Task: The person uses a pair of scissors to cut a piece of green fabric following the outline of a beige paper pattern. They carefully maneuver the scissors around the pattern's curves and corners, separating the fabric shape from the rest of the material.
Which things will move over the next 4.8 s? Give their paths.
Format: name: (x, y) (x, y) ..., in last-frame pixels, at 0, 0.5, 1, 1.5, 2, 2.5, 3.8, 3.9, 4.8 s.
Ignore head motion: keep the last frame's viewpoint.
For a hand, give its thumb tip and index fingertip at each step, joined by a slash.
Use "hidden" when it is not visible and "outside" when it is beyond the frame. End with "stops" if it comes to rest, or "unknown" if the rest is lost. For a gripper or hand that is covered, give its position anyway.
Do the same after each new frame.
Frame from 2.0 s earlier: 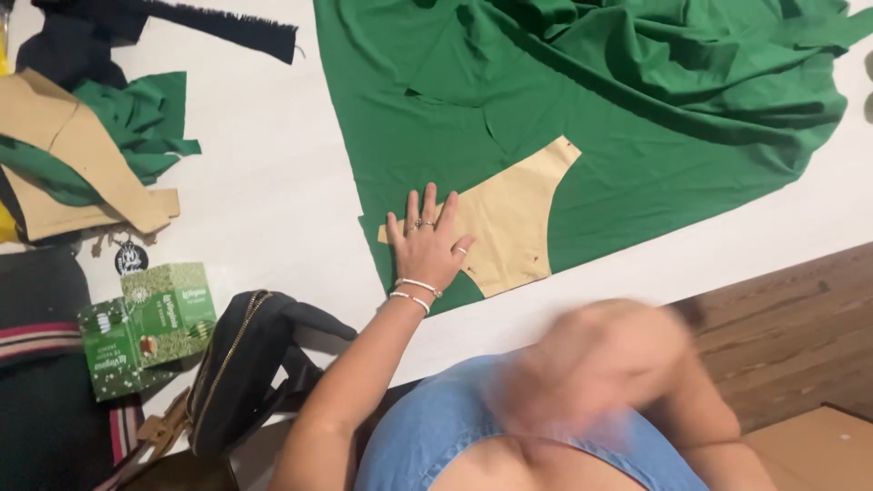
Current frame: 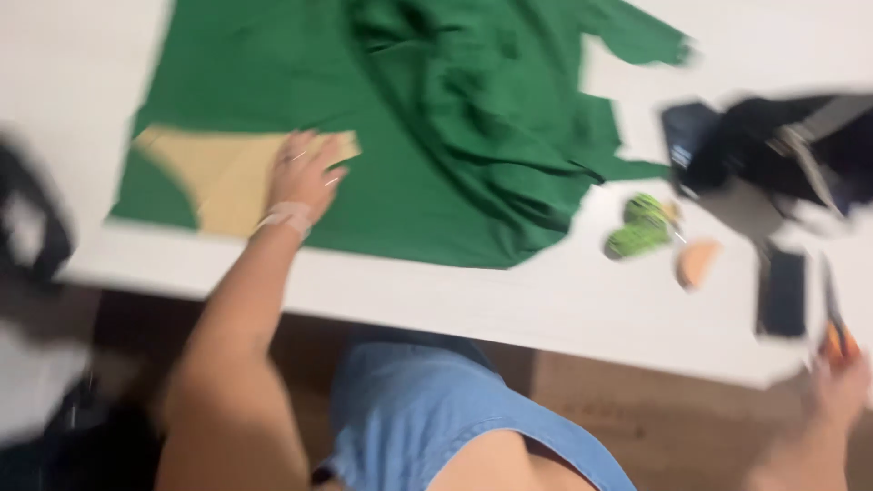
orange and black scissors: (836, 325) (659, 326) (455, 328) (218, 329) (226, 305) (225, 301) (232, 296) (235, 295) (228, 296)
left hand: (342, 169)/(337, 138) (231, 218)/(228, 207) (93, 97)/(111, 89) (170, 144)/(191, 147) (107, 209)/(126, 201) (133, 242)/(150, 227) (138, 243)/(155, 228) (138, 243)/(154, 229) (249, 195)/(266, 158)

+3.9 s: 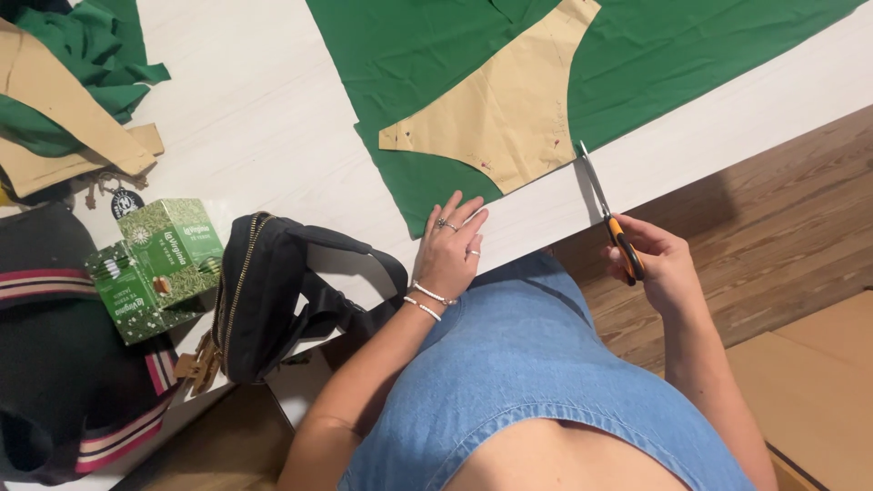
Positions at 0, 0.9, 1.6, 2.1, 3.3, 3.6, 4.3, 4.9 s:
orange and black scissors: (610, 221) (608, 225) (607, 221) (606, 221) (599, 205) (596, 197) (595, 189) (589, 185)
left hand: (479, 236)/(487, 213) (549, 122)/(552, 67) (556, 111)/(555, 53) stops
right hand: (608, 255)/(615, 218) (610, 257)/(609, 221) (609, 255)/(606, 220) (608, 253)/(608, 220) (597, 238)/(600, 206) (601, 230)/(597, 197) (597, 220)/(596, 189) (580, 215)/(589, 185)

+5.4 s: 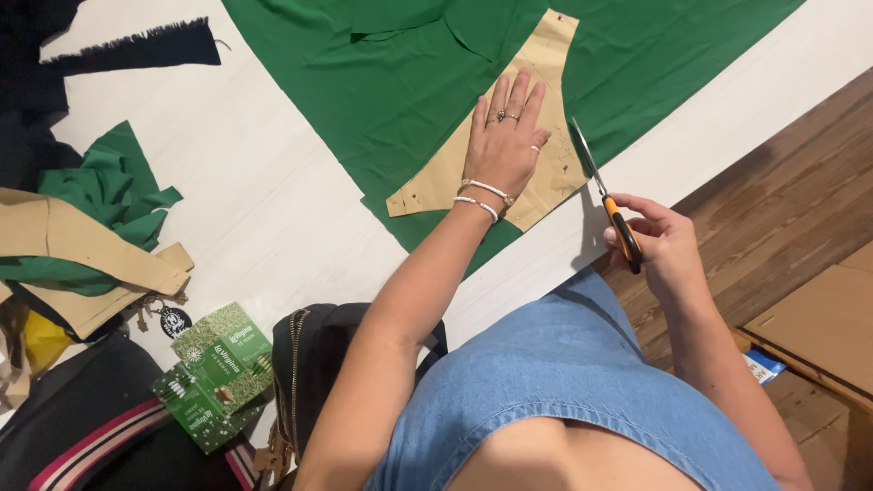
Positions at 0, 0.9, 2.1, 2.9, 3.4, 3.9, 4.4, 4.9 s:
orange and black scissors: (607, 200) (589, 190) (581, 178) (572, 161) (567, 157) (561, 148) (559, 138) (554, 137)
left hand: (545, 133)/(540, 85) (544, 134)/(539, 85) (531, 134)/(535, 86) (524, 132)/(533, 84) (516, 94)/(538, 77) (507, 100)/(539, 58) (501, 98)/(535, 51) (506, 112)/(536, 52)
right hand: (606, 234)/(607, 198) (581, 223)/(589, 191) (570, 207)/(587, 178) (558, 188)/(577, 162) (551, 183)/(572, 158) (542, 173)/(565, 150) (541, 160)/(564, 140) (535, 160)/(557, 141)

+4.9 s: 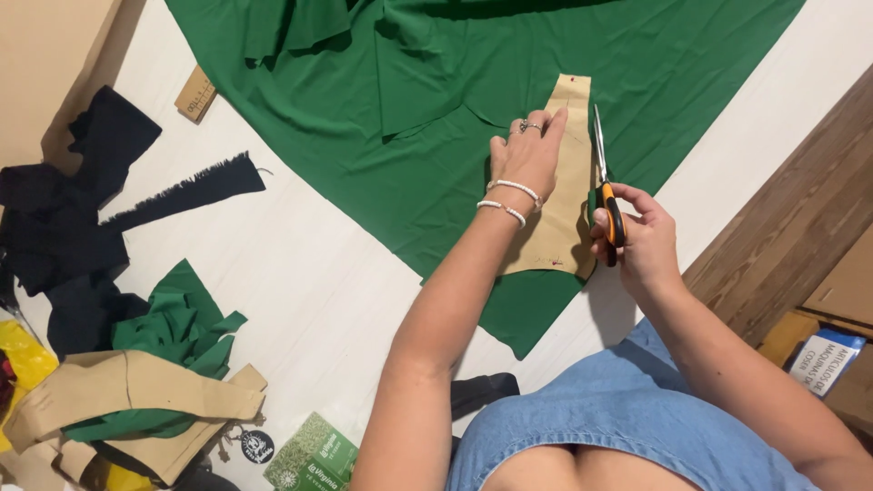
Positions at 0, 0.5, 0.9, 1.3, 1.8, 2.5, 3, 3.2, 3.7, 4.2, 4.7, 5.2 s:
orange and black scissors: (606, 187) (601, 177) (601, 169) (598, 164) (600, 148) (598, 149) (599, 144) (602, 145) (615, 135) (608, 139) (633, 151) (703, 135)
left hand: (542, 169)/(561, 112) (546, 178)/(557, 113) (547, 180)/(556, 114) (548, 179)/(560, 113) (549, 180)/(561, 112) (549, 180)/(559, 111) (547, 180)/(563, 114) (544, 178)/(562, 115) (544, 163)/(572, 120) (541, 170)/(572, 119) (552, 158)/(574, 126) (554, 154)/(576, 129)
right hand: (594, 213)/(607, 189) (591, 202)/(605, 179) (589, 191)/(603, 171) (585, 185)/(601, 166) (586, 167)/(600, 150) (584, 166)/(597, 152) (587, 162)/(600, 145) (590, 164)/(602, 148) (607, 150)/(613, 138) (594, 154)/(604, 141) (637, 162)/(632, 152) (734, 135)/(703, 149)

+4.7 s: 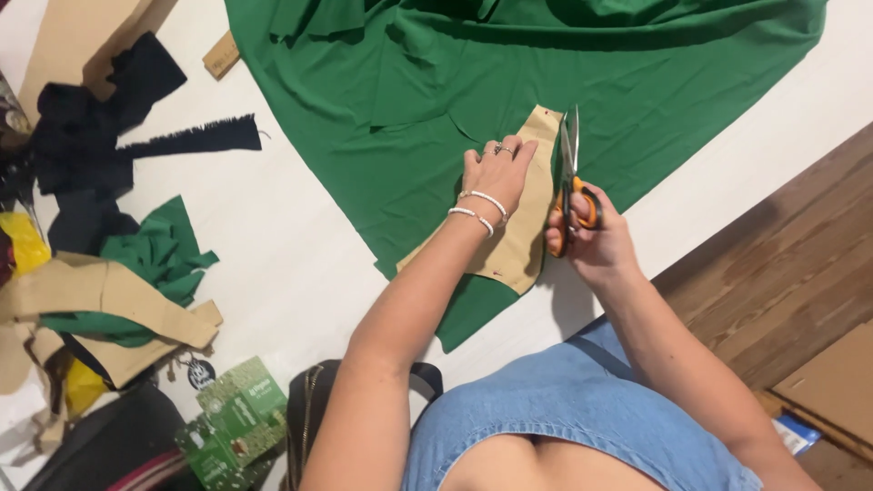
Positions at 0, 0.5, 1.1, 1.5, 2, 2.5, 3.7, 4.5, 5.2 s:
orange and black scissors: (572, 184) (641, 185) (644, 154) (656, 148) (651, 127) (654, 112) (650, 110) (644, 108) (632, 105)
left hand: (507, 176)/(531, 152) (510, 173)/(533, 155) (590, 177)/(542, 143) (594, 175)/(544, 144) (589, 169)/(541, 143) (588, 172)/(543, 145) (582, 167)/(551, 118) stops
right hand: (571, 193)/(573, 185) (665, 190)/(641, 198) (667, 155)/(646, 153) (684, 138)/(652, 151) (682, 123)/(650, 136) (681, 126)/(651, 108) (675, 129)/(648, 108) (669, 127)/(641, 105) (655, 126)/(630, 102)

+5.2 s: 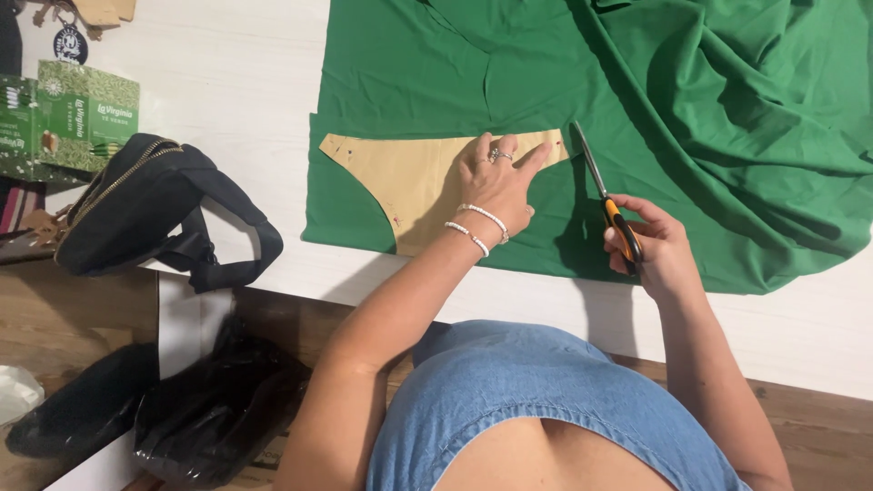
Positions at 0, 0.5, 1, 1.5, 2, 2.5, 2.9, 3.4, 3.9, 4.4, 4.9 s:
orange and black scissors: (608, 203) (609, 204) (605, 190) (605, 187) (606, 188) (622, 192) (653, 147) (663, 89) (663, 86) (666, 82) (652, 90)
left hand: (528, 210)/(546, 149) (528, 210)/(546, 147) (529, 209)/(544, 148) (528, 210)/(543, 148) (528, 211)/(543, 144) (513, 205)/(545, 147) (518, 210)/(537, 163) (561, 211)/(546, 155) stops
right hand: (603, 235)/(610, 199) (606, 238)/(609, 202) (602, 222)/(606, 188) (602, 222)/(606, 186) (603, 222)/(606, 187) (634, 222)/(625, 194) (685, 173)/(655, 150) (700, 87)/(661, 86) (695, 73)/(658, 81) (699, 73)/(659, 77) (684, 83)/(647, 84)

